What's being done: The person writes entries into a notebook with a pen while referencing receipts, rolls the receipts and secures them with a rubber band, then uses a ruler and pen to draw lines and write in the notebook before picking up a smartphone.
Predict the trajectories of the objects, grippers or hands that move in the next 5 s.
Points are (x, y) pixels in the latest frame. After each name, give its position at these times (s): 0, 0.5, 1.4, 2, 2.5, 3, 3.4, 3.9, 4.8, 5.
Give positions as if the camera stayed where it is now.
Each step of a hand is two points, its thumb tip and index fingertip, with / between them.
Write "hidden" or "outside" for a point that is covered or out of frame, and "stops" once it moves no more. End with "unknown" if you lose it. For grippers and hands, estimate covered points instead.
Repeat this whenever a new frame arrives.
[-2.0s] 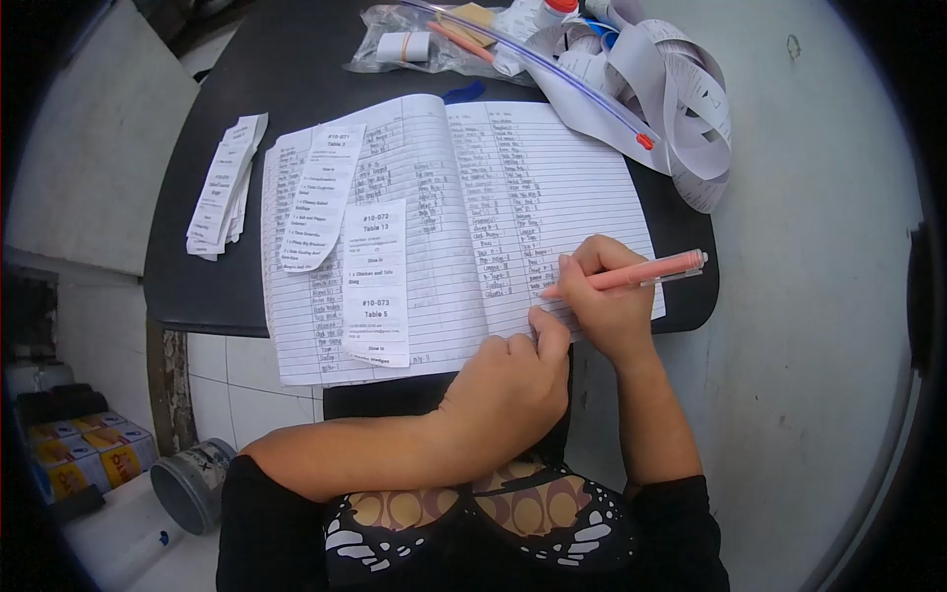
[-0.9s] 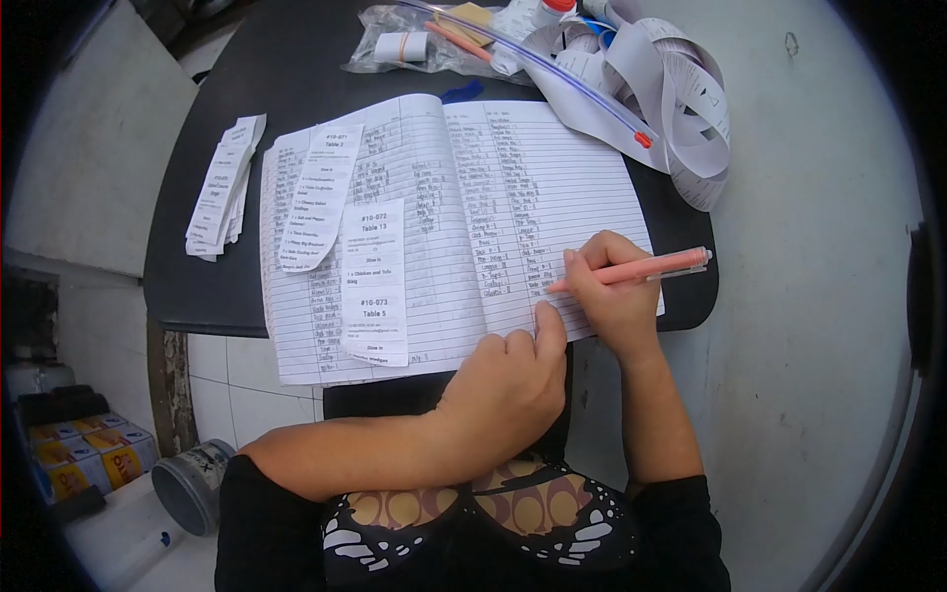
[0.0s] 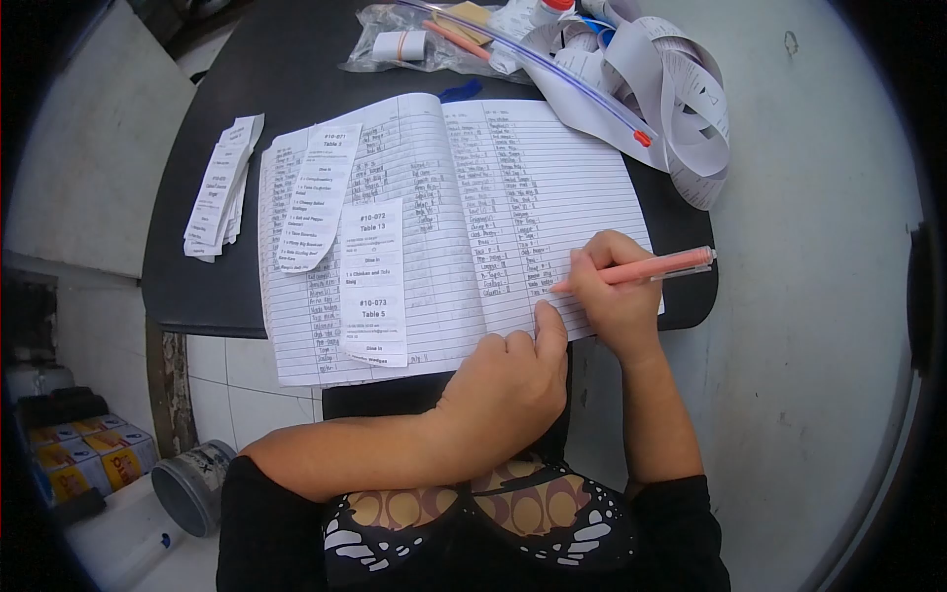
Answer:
pink pen: (632, 271) (632, 269) (640, 265) (659, 260) stops
white receipt printed Table 13: (371, 283) (371, 283) (371, 283) (371, 283) (371, 283) (371, 283) (371, 283) (371, 283) (387, 311) (398, 319)
left hand: (534, 370)/(531, 346) (534, 370)/(531, 346) (537, 371)/(536, 345) (332, 339)/(329, 315) (356, 380)/(351, 339) (351, 373)/(350, 328) (349, 368)/(326, 316) (354, 372)/(328, 316) (363, 406)/(366, 366) (366, 401)/(372, 377)
right hand: (573, 257)/(589, 281) (575, 257)/(592, 280) (584, 251)/(599, 276) (610, 241)/(630, 265) stops

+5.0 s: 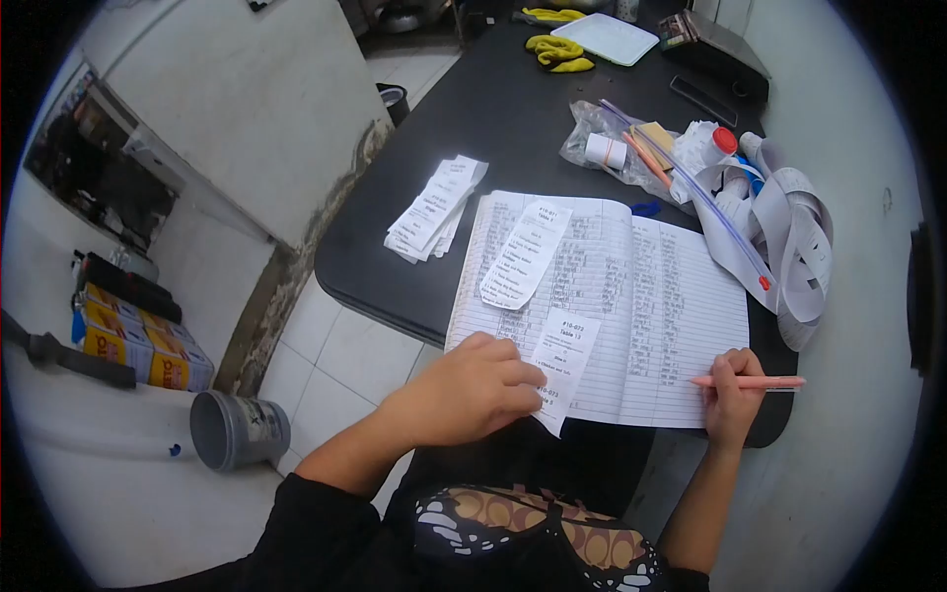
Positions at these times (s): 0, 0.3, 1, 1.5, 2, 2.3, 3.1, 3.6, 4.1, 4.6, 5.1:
pink pen: (747, 382) (747, 381) (748, 382) (748, 381) (750, 383) (751, 384) (723, 231) (736, 244) (744, 247) stops
white receipt printed Table 13: (561, 369) (470, 271) (433, 203) stops
white receipt with long item list: (525, 255) (525, 255) (525, 255) (525, 255) (527, 246) (527, 250) (647, 205) (662, 221) (668, 220) (671, 219) (675, 217)
left hand: (516, 419)/(533, 402) (445, 281)/(457, 269) (382, 214)/(400, 202) (458, 213)/(438, 166) (526, 255)/(499, 230) (523, 256)/(515, 206) (641, 205)/(627, 171) (655, 219)/(651, 207) (646, 218)/(651, 223) (638, 200)/(657, 222) (648, 228)/(658, 230)
right hand: (719, 358)/(726, 379) (719, 357)/(726, 378) (719, 357)/(726, 380) (720, 358)/(727, 378) (719, 360)/(727, 380) (722, 360)/(729, 379) (675, 216)/(691, 203) (683, 220)/(696, 208) (690, 218)/(703, 209) (694, 220)/(707, 210) (698, 217)/(708, 211)

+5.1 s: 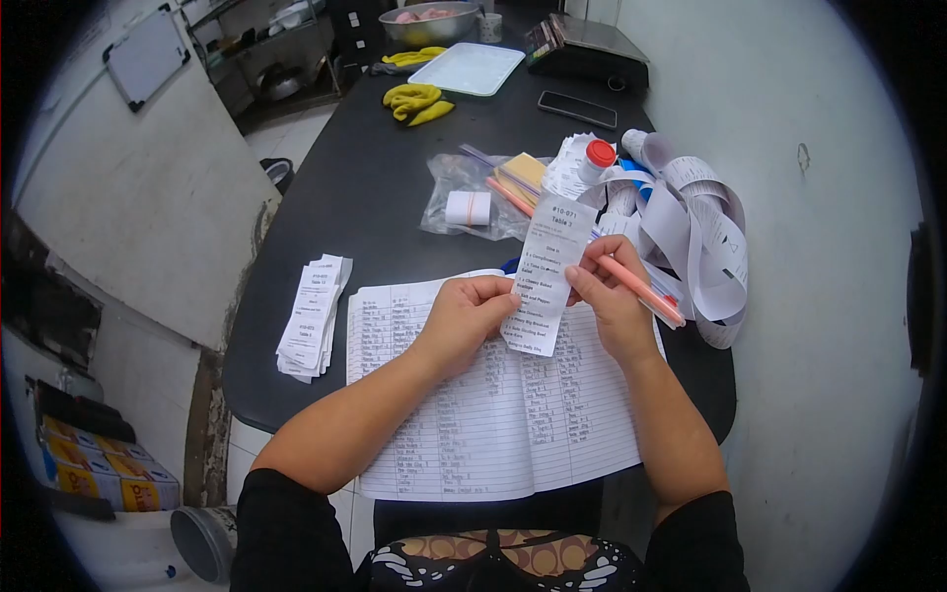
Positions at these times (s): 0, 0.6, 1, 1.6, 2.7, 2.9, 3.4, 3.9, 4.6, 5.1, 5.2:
pink pen: (636, 286) (653, 279) (658, 402) (661, 417) (640, 436) stops
white receipt with long item list: (546, 275) (546, 276) (543, 274) (531, 261) (575, 322) stops
left hand: (516, 298)/(530, 293) (520, 300)/(523, 305) (525, 296)/(524, 306) (511, 287)/(515, 291) (540, 334)/(532, 338) stops
right hand: (570, 271)/(582, 258) (608, 241)/(598, 244) (619, 391)/(627, 405) (616, 405)/(628, 416) (587, 423)/(605, 442) (592, 423)/(605, 440) (595, 423)/(607, 441) (592, 424)/(609, 442) stops

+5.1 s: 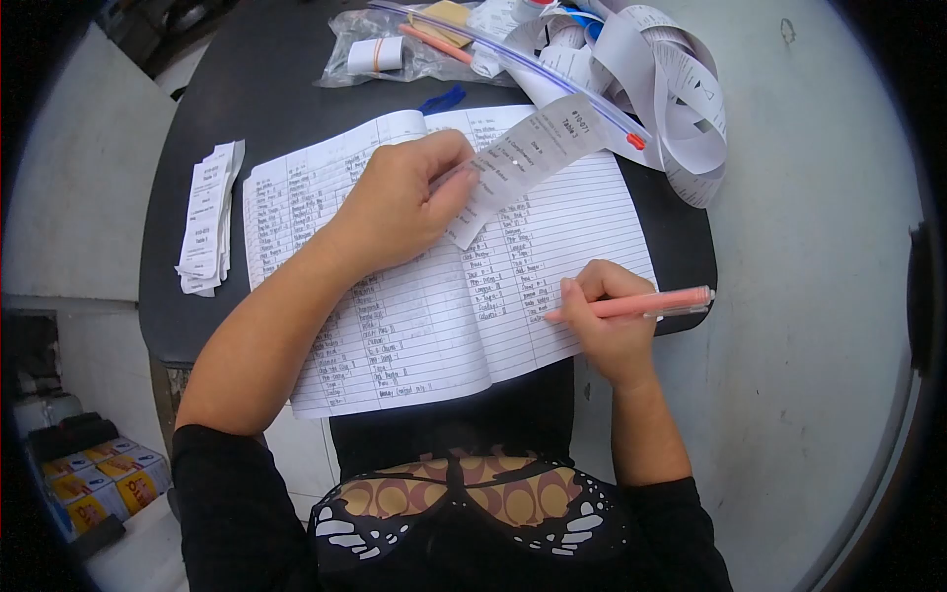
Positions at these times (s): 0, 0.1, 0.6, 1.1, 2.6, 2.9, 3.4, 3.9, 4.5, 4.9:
pink pen: (629, 305) (628, 307) (630, 307) (638, 300) (563, 139) (567, 139) (574, 138) (579, 141) (606, 121) (638, 155)
white receipt with long item list: (519, 163) (519, 163) (520, 164) (516, 160) (460, 94) (461, 95) (466, 94) (468, 87) (441, 81) (422, 74)
left hand: (473, 177)/(464, 185) (474, 176)/(464, 185) (476, 176)/(465, 186) (472, 176)/(466, 185) (437, 117)/(442, 131) (433, 125)/(442, 135) (436, 131)/(451, 136) (445, 136)/(449, 134) (424, 122)/(428, 126) (407, 107)/(413, 112)
right hand: (563, 289)/(590, 314) (564, 290)/(588, 315) (565, 288)/(593, 313) (574, 282)/(598, 310) (488, 123)/(512, 100) (490, 119)/(515, 100) (497, 112)/(525, 95) (500, 111)/(528, 93) (577, 67)/(528, 65) (609, 96)/(562, 129)

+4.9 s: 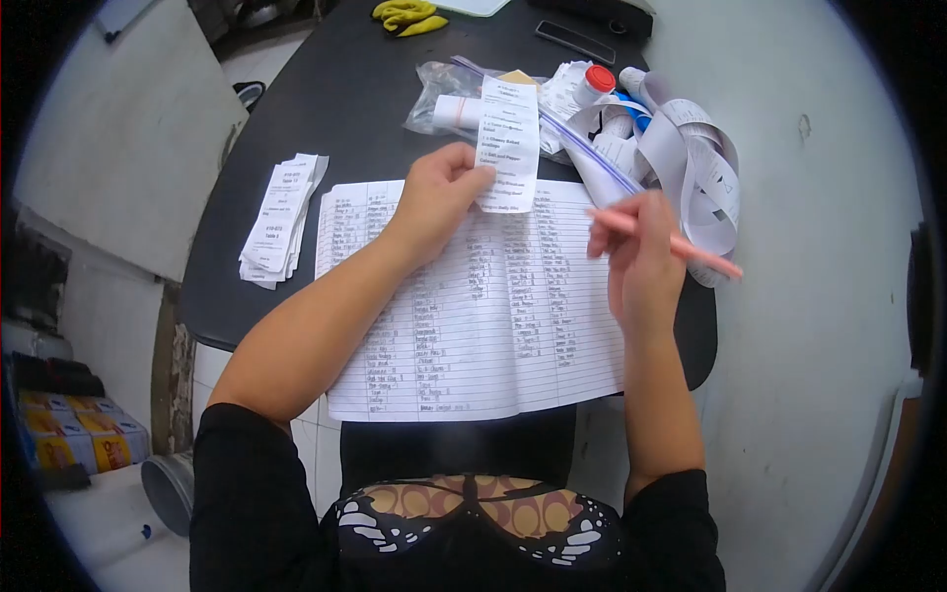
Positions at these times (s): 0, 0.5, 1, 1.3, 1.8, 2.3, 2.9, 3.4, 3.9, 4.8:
pink pen: (664, 241) (637, 359) (641, 364) (635, 366) (634, 368) (635, 368) (637, 369) stops
white receipt with long item list: (507, 145) (530, 168) (581, 260) (579, 266) stops
left hand: (491, 170)/(494, 175) (505, 192)/(511, 191) (544, 267)/(556, 267) (551, 269)/(557, 271) (553, 272)/(559, 274) stops
right hand: (651, 195)/(612, 214) (614, 331)/(597, 356) (593, 347)/(610, 368) (586, 347)/(602, 371) (586, 347)/(600, 370) (590, 347)/(601, 370) (590, 348)/(603, 371) (589, 348)/(604, 370) stops

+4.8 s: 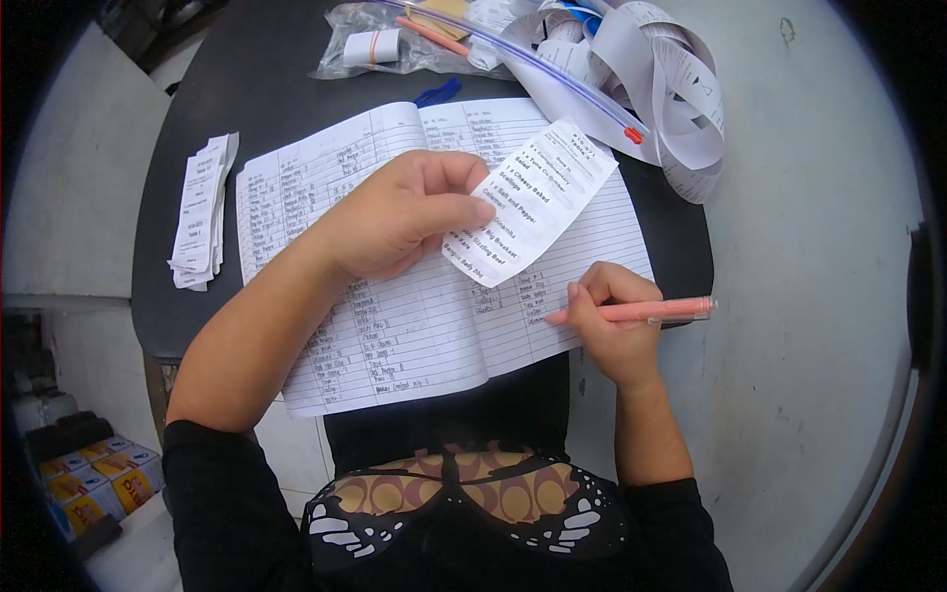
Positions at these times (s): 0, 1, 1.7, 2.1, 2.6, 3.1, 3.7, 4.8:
pink pen: (632, 311) (637, 308) (649, 288) (619, 251) (609, 262) (611, 262) (613, 263) (643, 274)
white receipt with long item list: (527, 203) (526, 203) (527, 179) (517, 148) (521, 150) (518, 152) (522, 146) (485, 118)
left hand: (493, 210)/(501, 215) (495, 210)/(498, 217) (489, 198)/(486, 203) (488, 182)/(485, 186) (490, 188)/(489, 196) (476, 160)/(503, 177) (490, 205)/(490, 205) (465, 173)/(472, 172)
right hand: (568, 289)/(592, 317) (576, 287)/(598, 315) (606, 256)/(607, 272) (546, 229)/(571, 199) (531, 234)/(568, 198) (538, 231)/(575, 199) (551, 226)/(578, 202) (584, 256)/(604, 279)

